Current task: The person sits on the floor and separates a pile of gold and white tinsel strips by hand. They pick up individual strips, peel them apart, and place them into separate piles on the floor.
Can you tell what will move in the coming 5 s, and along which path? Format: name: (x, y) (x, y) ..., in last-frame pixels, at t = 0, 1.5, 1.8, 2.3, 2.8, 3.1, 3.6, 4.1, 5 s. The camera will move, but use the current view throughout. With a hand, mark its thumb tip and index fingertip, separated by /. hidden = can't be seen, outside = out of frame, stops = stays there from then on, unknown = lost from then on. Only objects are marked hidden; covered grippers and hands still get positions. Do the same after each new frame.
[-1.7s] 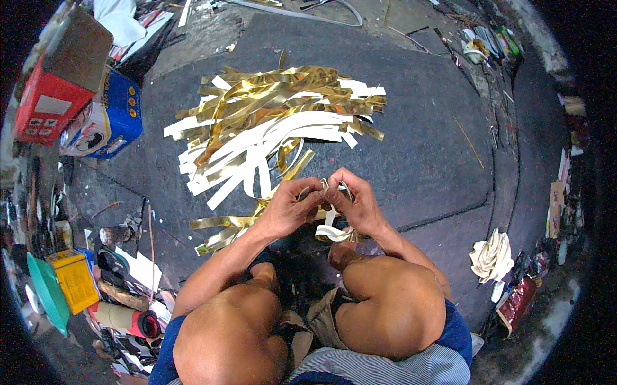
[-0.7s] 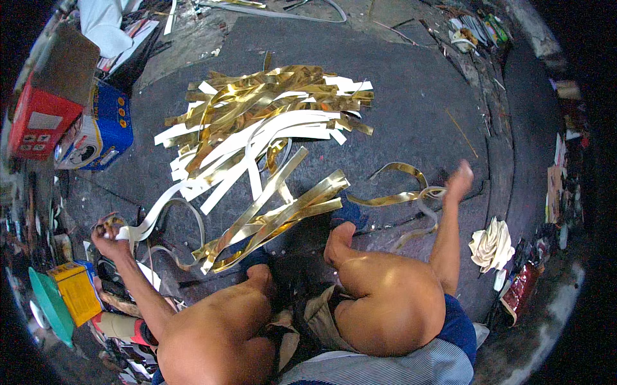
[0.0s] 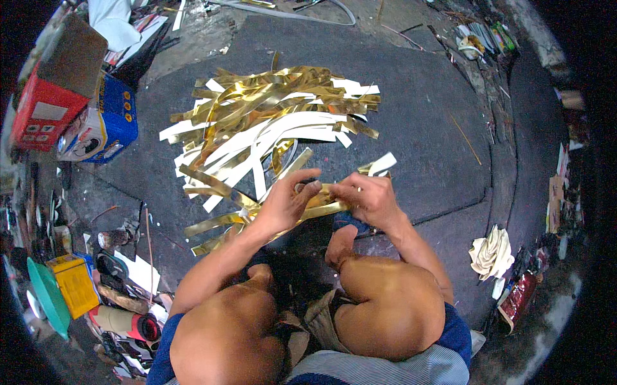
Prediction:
bunch of gold and white strips: (371, 171) (339, 204) (339, 199) (336, 201) (337, 201) (336, 199) (328, 195) (359, 189) (223, 74)
bunch of gold and white strips: (231, 197) (231, 196) (235, 197) (237, 192) (234, 195) (229, 195) (228, 197) (284, 198) (161, 103)
left hand: (321, 190)/(319, 186) (315, 190)/(312, 193) (317, 184)/(310, 188) (314, 180)/(312, 190) (314, 185)/(316, 192) (314, 189)/(315, 196) (309, 193)/(308, 195) (265, 179)/(270, 179) (138, 39)/(140, 39)
right hand: (347, 194)/(338, 184) (325, 179)/(318, 185) (326, 174)/(322, 181) (323, 175)/(321, 185) (321, 177)/(320, 184) (319, 182)/(323, 185) (324, 198)/(323, 189) (352, 165)/(350, 168) (213, 13)/(214, 29)

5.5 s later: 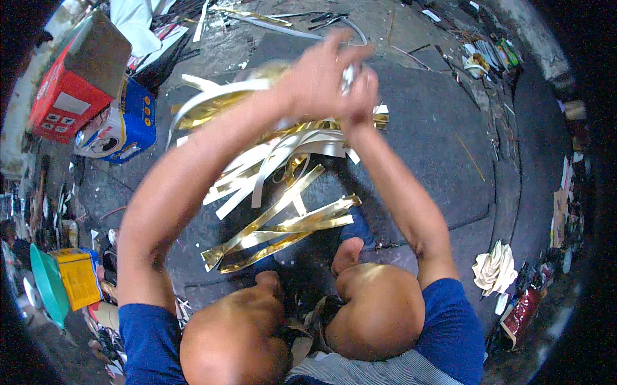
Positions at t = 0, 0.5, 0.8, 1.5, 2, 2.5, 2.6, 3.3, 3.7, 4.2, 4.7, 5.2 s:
bunch of gold and white strips: (241, 89) (266, 99) (266, 99) (266, 99) (266, 99) (266, 99) (266, 99) hidden hidden hidden hidden hidden
gold and white tinsel strip: (275, 210) (283, 202) (271, 194) (261, 204) (263, 204) (260, 208) (261, 207) (278, 162) (188, 232) (224, 221) (230, 221) (229, 228)
gold and white tinsel strip: (294, 221) (294, 221) (294, 221) (294, 221) (294, 221) (294, 221) (294, 221) (294, 221) (294, 221) (325, 210) (331, 206) (293, 220)
bunch of white and gold peeled strips: hidden hidden hidden hidden hidden hidden hidden hidden (379, 226) (381, 228) (382, 228) (371, 238)
left hand: (370, 98)/(367, 48) (278, 212)/(274, 205) (262, 197)/(263, 192) (310, 176)/(311, 187) (311, 177)/(309, 190) (317, 180)/(313, 189) (320, 184)/(316, 191) (162, 174)/(165, 165) (185, 173)/(180, 171) (298, 224)/(291, 219) (310, 225)/(303, 221) (336, 212)/(331, 211)
right hand: (349, 79)/(354, 75) (322, 185)/(320, 174) (328, 184)/(329, 179) (321, 178)/(318, 183) (323, 181)/(318, 187) (322, 179)/(319, 186) (324, 182)/(321, 189) (412, 166)/(407, 164) (382, 179)/(387, 173) (361, 205)/(361, 195) (360, 201)/(365, 195) (341, 207)/(339, 211)

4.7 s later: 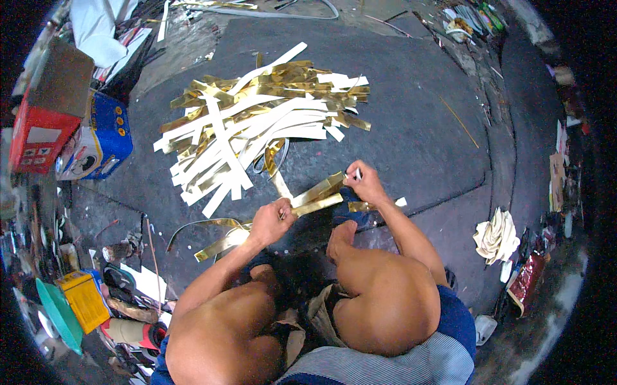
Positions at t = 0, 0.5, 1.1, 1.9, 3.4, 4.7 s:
gold and white tinsel strip: (308, 194) (268, 217) (295, 200) (305, 195) (277, 185) (212, 213)
bunch of white and gold peeled strips: (371, 205) (360, 219) (362, 212) (363, 203) (403, 194) (351, 228)
left hand: (294, 213)/(288, 209) (319, 197)/(314, 195) (300, 210)/(295, 210) (305, 196)/(304, 180) (113, 204)/(116, 198) (317, 190)/(320, 189)
right hand: (345, 180)/(349, 173) (324, 190)/(323, 194) (338, 179)/(335, 168) (324, 176)/(323, 176) (447, 164)/(441, 157) (316, 181)/(317, 190)

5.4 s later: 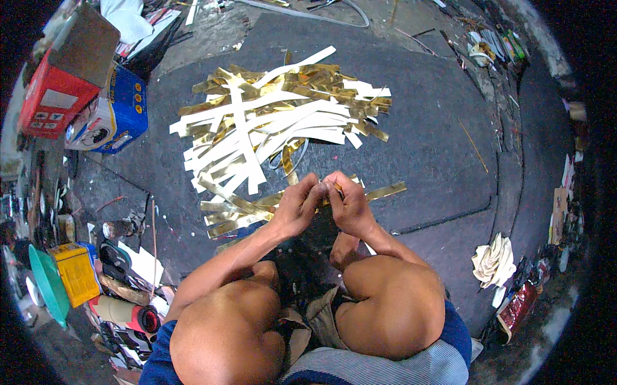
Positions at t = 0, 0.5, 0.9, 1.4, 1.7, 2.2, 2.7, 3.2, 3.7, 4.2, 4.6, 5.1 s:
gold and white tinsel strip: (268, 204) (267, 198) (267, 196) (305, 157) (276, 196) (212, 220) hidden hidden hidden hidden hidden hidden
gold and white tinsel strip: (282, 208) (282, 208) (282, 208) (282, 208) (282, 208) (305, 198) (321, 198) (320, 168) (213, 185) hidden hidden hidden
gold and white tinsel strip: (288, 216) (288, 216) (288, 216) (288, 216) (288, 216) (288, 216) (288, 216) (288, 216) (293, 214) (325, 201) (317, 205) (311, 161)
bunch of white and gold peeled strips: (364, 207) (364, 206) (363, 206) (362, 204) (405, 207) (389, 222) (357, 231) (375, 205) (376, 226) (366, 226) (353, 232) (378, 206)
bunch of gold peeled strips: hidden hidden hidden (260, 193) (169, 187) (254, 177) (251, 204) (268, 188) (210, 188) (256, 196) (259, 196) (247, 188)
left hand: (323, 188)/(321, 193) (327, 194)/(327, 189) (313, 195)/(318, 191) (247, 167)/(250, 166) (113, 194)/(121, 184) (273, 179)/(267, 176) (333, 203)/(317, 206) (249, 168)/(254, 171) (188, 156)/(190, 158) (332, 211)/(322, 212) (335, 210)/(322, 218) (217, 168)/(231, 166)
right hand: (327, 182)/(326, 186) (329, 179)/(327, 187) (330, 178)/(329, 188) (383, 169)/(373, 168) (456, 181)/(453, 177) (360, 187)/(355, 177) (332, 201)/(329, 205) (391, 170)/(381, 165) (367, 186)/(365, 174) (349, 198)/(348, 200) (332, 200)/(329, 206) (399, 165)/(388, 159)

